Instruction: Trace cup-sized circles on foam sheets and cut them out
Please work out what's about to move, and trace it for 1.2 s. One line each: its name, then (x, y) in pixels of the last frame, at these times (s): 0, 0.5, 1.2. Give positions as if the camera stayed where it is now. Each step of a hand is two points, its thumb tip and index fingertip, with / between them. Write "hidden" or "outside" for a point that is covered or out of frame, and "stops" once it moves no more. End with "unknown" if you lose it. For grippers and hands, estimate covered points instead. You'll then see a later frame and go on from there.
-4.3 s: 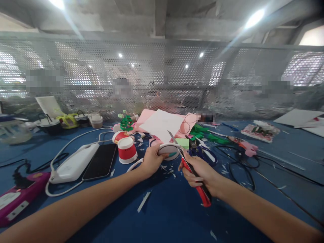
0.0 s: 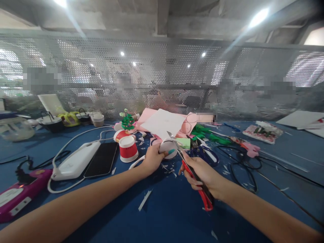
left hand: (167, 153)/(167, 149) (172, 156)/(171, 155) (169, 151)/(168, 147)

